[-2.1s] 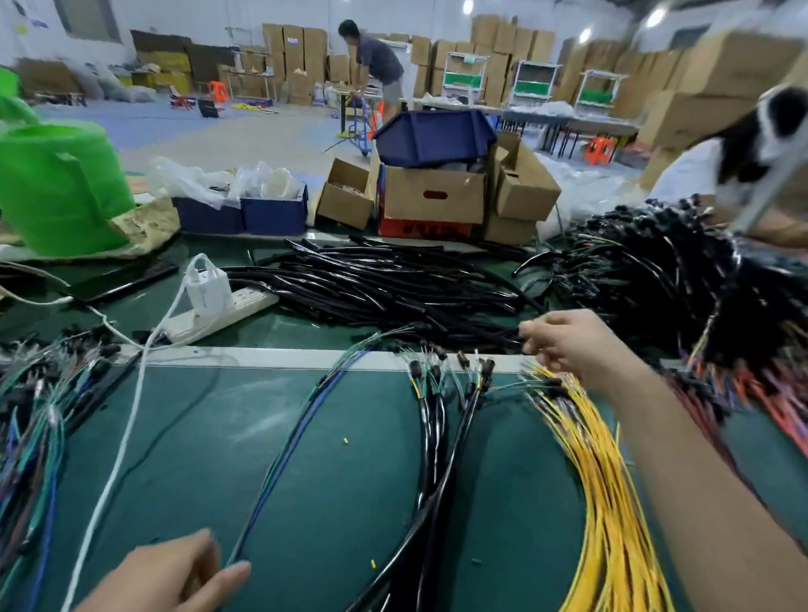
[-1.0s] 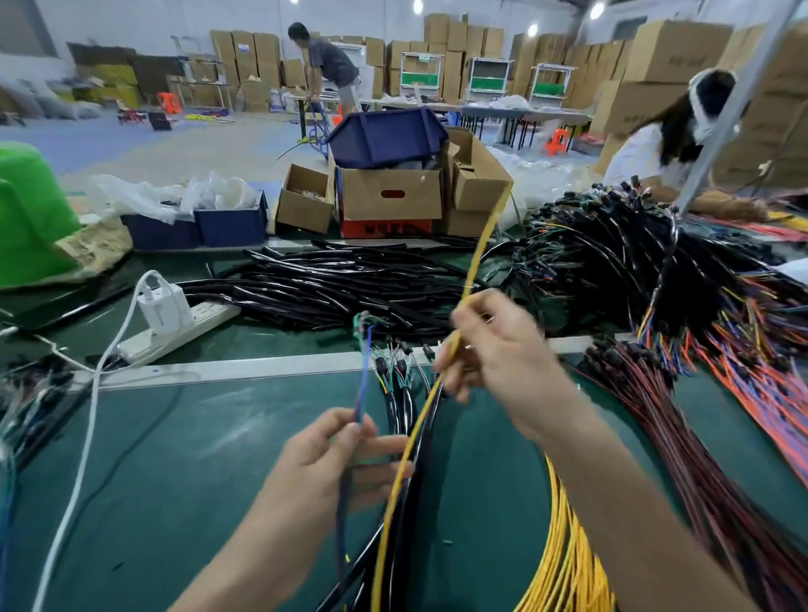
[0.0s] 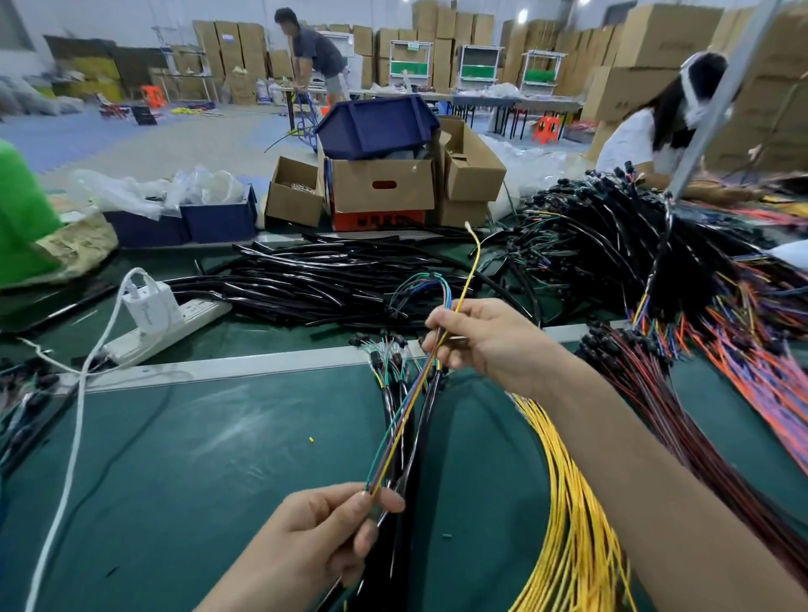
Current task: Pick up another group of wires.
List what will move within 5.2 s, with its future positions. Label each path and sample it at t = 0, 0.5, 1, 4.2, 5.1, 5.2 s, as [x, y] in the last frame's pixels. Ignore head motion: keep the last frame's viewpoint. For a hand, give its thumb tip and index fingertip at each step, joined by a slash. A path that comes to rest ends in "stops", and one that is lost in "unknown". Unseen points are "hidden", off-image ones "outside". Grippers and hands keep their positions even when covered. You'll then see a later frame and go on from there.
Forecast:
blue and green wire bundle: [407, 397] [417, 421] [413, 419] [424, 458] [425, 450] [428, 450]
yellow wire: [427, 372] [402, 408] [399, 406] [426, 417] [428, 411] [428, 408]
red and black wire: hidden hidden [679, 194] [435, 416] [433, 405] [435, 401]
orange and blue wire pair: hidden hidden hidden [719, 310] [499, 390] [493, 393]
left hand: [373, 508]/[408, 521] [371, 498]/[388, 515] [363, 496]/[382, 512] [382, 522]/[377, 547] [387, 494]/[400, 520] [386, 491]/[400, 520]
right hand: [429, 313]/[424, 328] [644, 389]/[639, 393] [689, 178]/[686, 182] [802, 159]/[793, 232] [523, 324]/[525, 345] [503, 338]/[506, 358]

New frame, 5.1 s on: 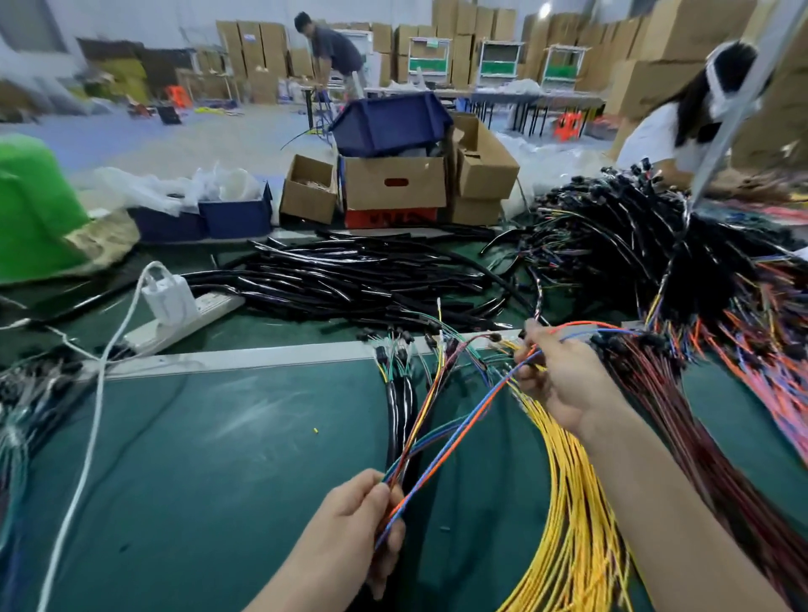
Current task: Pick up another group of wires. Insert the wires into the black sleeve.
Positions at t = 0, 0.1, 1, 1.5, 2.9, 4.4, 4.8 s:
blue and green wire bundle: [423, 442] [426, 442] [466, 429] [466, 438] [484, 427] [492, 440] [484, 435]
yellow wire: [427, 404] [427, 400] [452, 394] [453, 397] [462, 389] [460, 399] [456, 395]
red and black wire: [432, 397] [435, 394] [507, 403] [507, 411] [526, 398] [530, 403] [526, 410]
orange and blue wire pair: [499, 385] [493, 388] [514, 444] [518, 446] [528, 423] [522, 436] [523, 432]
left hand: [384, 482]/[395, 507] [384, 480]/[396, 508] [372, 448]/[371, 463] [345, 425]/[370, 431] [401, 437]/[402, 440] unknown
right hand: [526, 320]/[527, 341] [505, 334]/[508, 354] [390, 457]/[383, 449] [400, 446]/[396, 439] [407, 449]/[408, 443] [406, 473]/[405, 466] [409, 461]/[409, 454]

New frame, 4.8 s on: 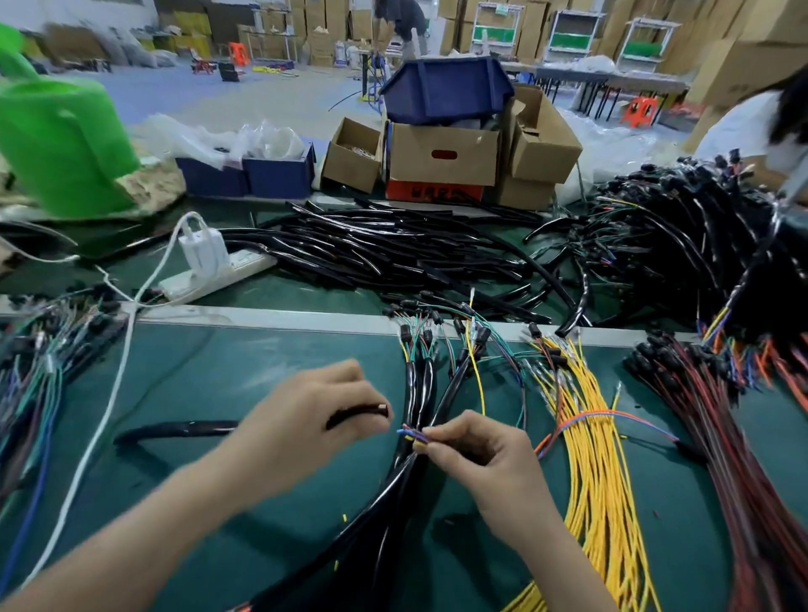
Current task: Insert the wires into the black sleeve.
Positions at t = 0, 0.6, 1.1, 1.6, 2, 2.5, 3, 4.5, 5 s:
blue and green wire bundle: [505, 435] [502, 438] [510, 441] [512, 448] [515, 451] [523, 446] [523, 443] [514, 446] [485, 442]
yellow wire: [480, 389] [479, 393] [486, 396] [483, 399] [486, 399] [487, 396] [486, 395] [481, 378] [466, 367]
red and black wire: [555, 416] [554, 413] [558, 416] [557, 417] [558, 417] [560, 415] [562, 412] [556, 408] [526, 395]
black sleeve: [240, 429] [256, 453] [259, 456] [270, 440] [272, 442] [274, 460] [268, 479] [282, 495] [247, 517]
left hand: [394, 422]/[394, 419] [406, 442]/[413, 433] [409, 448]/[418, 433] [414, 475]/[429, 460] [415, 469]/[421, 465] [426, 455]/[432, 456] [424, 470]/[427, 458] [460, 474]/[449, 480] [449, 466]/[435, 473]
right hand: [421, 449]/[421, 443] [431, 445]/[416, 430] [428, 450]/[412, 436] [423, 464]/[417, 459] [417, 476]/[416, 463] [424, 461]/[425, 455] [428, 463]/[432, 462] [465, 417]/[446, 440] [441, 396]/[421, 422]

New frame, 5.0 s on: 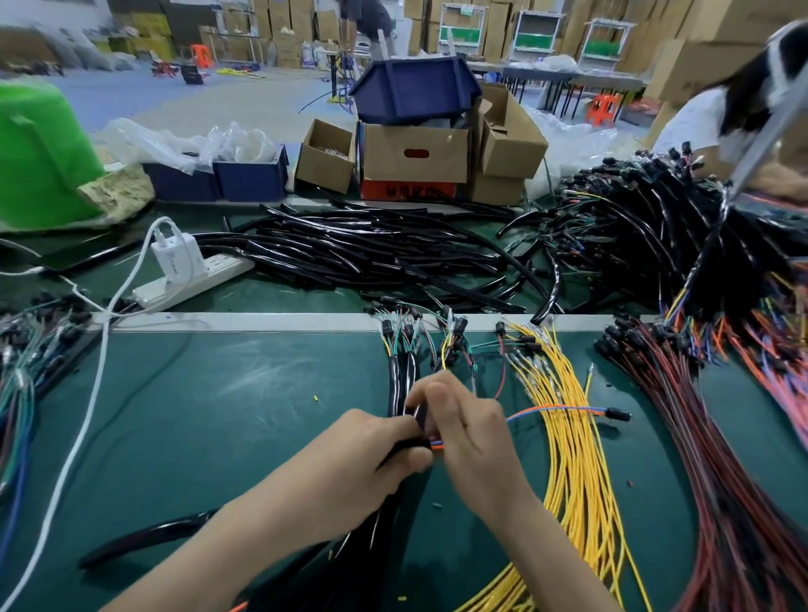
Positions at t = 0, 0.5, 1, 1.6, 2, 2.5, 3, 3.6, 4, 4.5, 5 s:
blue and green wire bundle: [467, 423] [423, 321] [366, 216] [391, 302] [385, 310] [387, 328] [398, 341] [397, 342] [430, 369] [407, 402] [400, 457]
yellow wire: [446, 353] [449, 319] [452, 284] hidden hidden hidden hidden hidden hidden hidden hidden
orange and blue wire pair: [518, 414] [484, 323] [380, 221] [386, 277] [390, 313] [384, 328] [392, 337] [400, 347] hidden hidden hidden
black sleeve: [240, 511] [232, 411] [121, 352] [64, 461] [129, 423] [153, 419] [141, 465] [145, 453] [256, 431] [376, 398] [374, 469]
left hand: [435, 448]/[421, 457] [383, 317]/[375, 354] [319, 249]/[310, 288] [353, 311]/[355, 335] [337, 322]/[328, 363] [361, 317]/[365, 360] [366, 346]/[385, 378] [338, 348]/[354, 386] [424, 350]/[408, 396] [274, 474]/[309, 474] outside/[263, 578]
right hand: [424, 382]/[406, 409] [364, 271]/[377, 329] [383, 175]/[436, 226] [283, 319]/[352, 288] [379, 329]/[415, 298] [350, 356]/[369, 311] [368, 333]/[361, 345] [370, 364]/[417, 338] [384, 407]/[393, 337] [533, 293]/[558, 322] [387, 374]/[398, 340]

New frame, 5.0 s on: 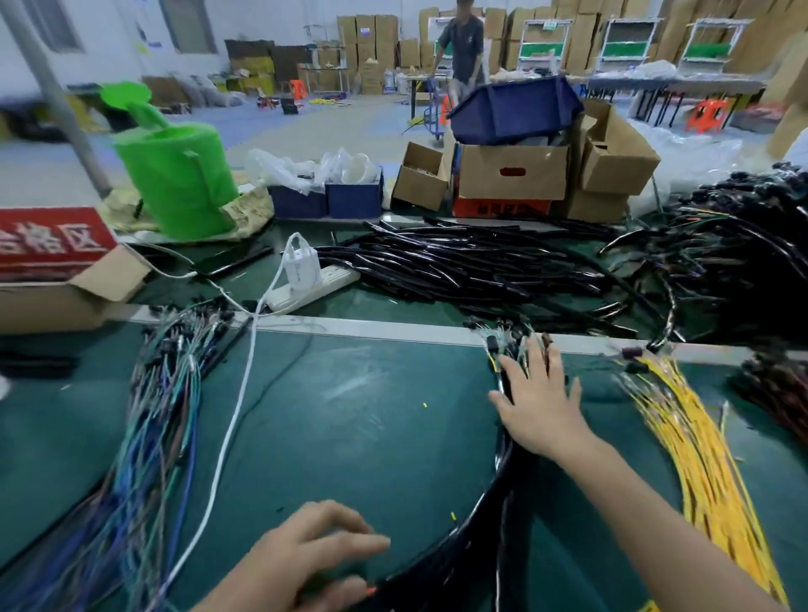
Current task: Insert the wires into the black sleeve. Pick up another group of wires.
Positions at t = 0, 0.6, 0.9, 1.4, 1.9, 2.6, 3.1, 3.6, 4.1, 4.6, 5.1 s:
blue, green and brown wire bundle: hidden hidden hidden [168, 388] [137, 451] [103, 348] [355, 393] [428, 404] [491, 353] [512, 386] [508, 394]
left hand: [383, 602]/[399, 566] [189, 382]/[186, 359] [203, 372]/[180, 368] [166, 298]/[168, 297] [155, 360]/[142, 362] [135, 245]/[154, 262] [362, 277]/[375, 293] [391, 435]/[411, 420] [387, 472]/[400, 513] [500, 431]/[513, 451] [501, 428]/[513, 466]
right hand: [491, 388]/[499, 355] [491, 397]/[499, 349] [489, 399]/[487, 356] [489, 402]/[485, 363] [487, 402]/[485, 363] [492, 399]/[487, 361] [408, 414]/[375, 412] [520, 340]/[487, 350] [623, 201]/[592, 226] [651, 435]/[667, 437] [679, 387]/[676, 396]

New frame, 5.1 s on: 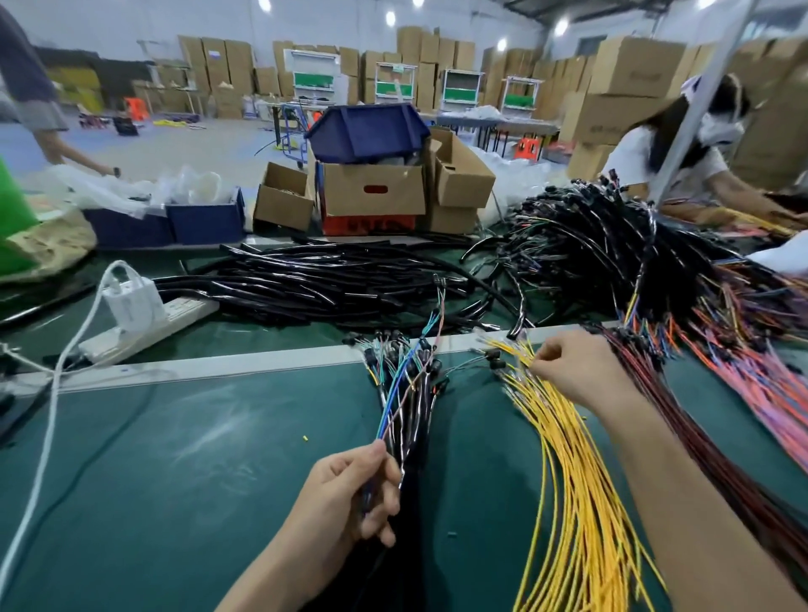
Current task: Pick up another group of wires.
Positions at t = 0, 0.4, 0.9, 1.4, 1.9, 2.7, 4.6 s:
blue, green and brown wire bundle: [389, 406] [397, 408] [410, 408] [383, 393] [402, 384] [393, 400] [381, 395]
yellow wire: [574, 442] [476, 352] [454, 344] [399, 372] [410, 369] [416, 390] [400, 391]
left hand: [387, 444]/[403, 482] [398, 452]/[425, 450] [403, 464]/[430, 471] [366, 448]/[385, 469] [371, 457]/[389, 484] [372, 462]/[390, 487] [364, 453]/[381, 476]
right hand: [538, 367]/[536, 375] [544, 243]/[544, 251] [524, 259]/[516, 265] [397, 379]/[382, 406] [428, 283]/[421, 294] [602, 358]/[603, 361] [569, 216]/[558, 230]

